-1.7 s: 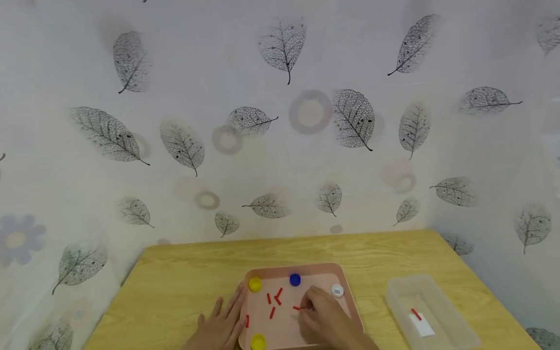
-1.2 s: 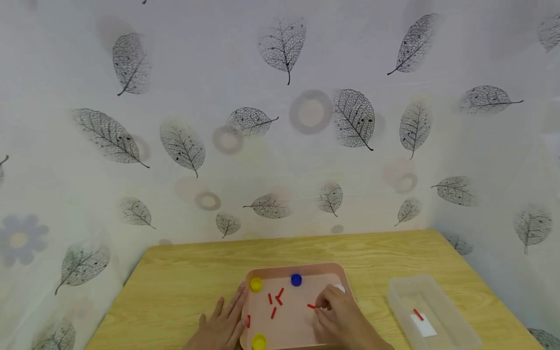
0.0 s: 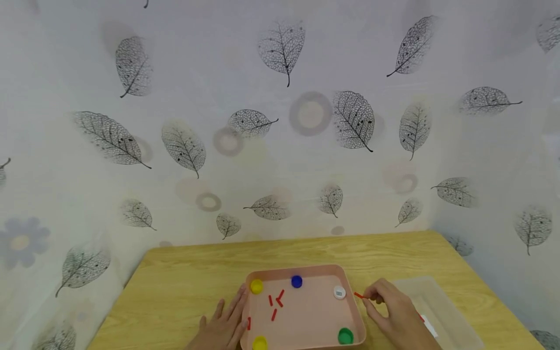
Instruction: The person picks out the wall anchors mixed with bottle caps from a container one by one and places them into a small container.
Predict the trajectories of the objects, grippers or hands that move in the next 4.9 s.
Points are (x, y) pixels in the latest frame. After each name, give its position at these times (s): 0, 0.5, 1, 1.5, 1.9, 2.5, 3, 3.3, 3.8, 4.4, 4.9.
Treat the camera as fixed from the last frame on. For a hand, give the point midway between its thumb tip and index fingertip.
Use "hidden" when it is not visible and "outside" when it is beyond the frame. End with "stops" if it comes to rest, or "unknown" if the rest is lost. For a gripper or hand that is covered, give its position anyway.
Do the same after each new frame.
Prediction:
red plastic wall anchor: (359, 296) (387, 294) (407, 294) (418, 297) (421, 300) (409, 306) stops
right hand: (364, 303) (392, 302) (413, 303) (424, 305) (427, 309) (426, 308) (408, 304) (391, 300) (366, 298) (336, 302) (302, 305)

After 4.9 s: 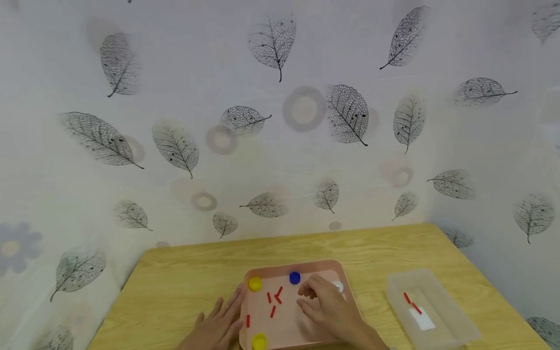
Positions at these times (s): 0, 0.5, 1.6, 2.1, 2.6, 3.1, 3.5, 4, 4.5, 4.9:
red plastic wall anchor: (248, 321) (248, 321) (248, 321) (248, 320) (256, 315) (274, 309) (296, 302) (326, 303) (364, 298) (399, 300)
left hand: (245, 305) (246, 306) (244, 307) (245, 327) (243, 308) stops
right hand: (299, 300) (272, 311) (247, 323) (239, 325) (251, 319) (274, 314) (296, 306) (326, 308) (364, 302) (399, 306)

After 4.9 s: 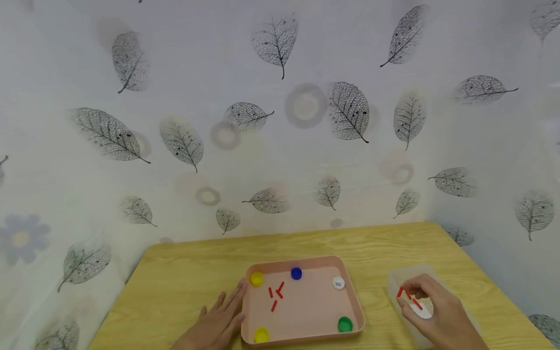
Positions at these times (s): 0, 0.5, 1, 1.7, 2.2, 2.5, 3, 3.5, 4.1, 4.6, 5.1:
red plastic wall anchor: (400, 292) (421, 296) (428, 296) (423, 315) stops
right hand: (400, 298) (421, 301) (428, 300) (425, 295) (380, 284) (353, 280) (311, 273) (293, 281) (285, 295) (283, 298) (282, 298)

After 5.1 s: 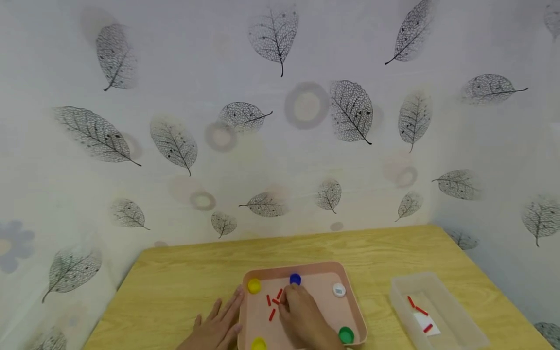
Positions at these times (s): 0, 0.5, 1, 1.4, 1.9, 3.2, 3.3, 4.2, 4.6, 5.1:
red plastic wall anchor: (276, 301) (276, 302) (280, 301) (295, 294) (321, 298) (401, 292) (405, 293) (422, 304) (422, 303) hidden
right hand: (279, 308) (280, 308) (284, 304) (302, 300) (328, 306) (408, 305) (413, 305) (431, 316) stops

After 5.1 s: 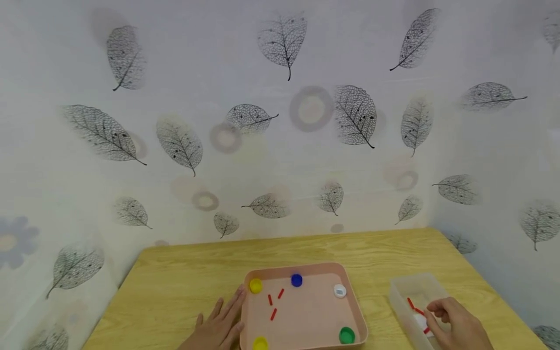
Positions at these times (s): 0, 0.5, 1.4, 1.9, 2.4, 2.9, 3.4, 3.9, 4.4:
right hand: (429, 316) (415, 305) (350, 306) (321, 306) (298, 306) (281, 309) (276, 316) (274, 318) (275, 321)

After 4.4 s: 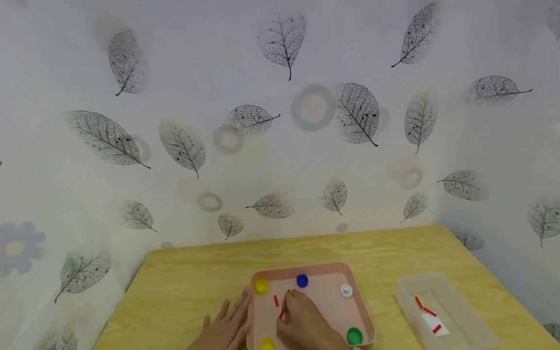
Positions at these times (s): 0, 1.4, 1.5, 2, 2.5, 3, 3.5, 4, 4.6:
red plastic wall anchor: (282, 313) (323, 305) (329, 303) (352, 285) (383, 274) (408, 274) (415, 280) hidden hidden
right hand: (281, 321) (324, 311) (331, 309) (353, 290) (383, 282) (406, 279) (414, 286) (416, 286) (406, 284)

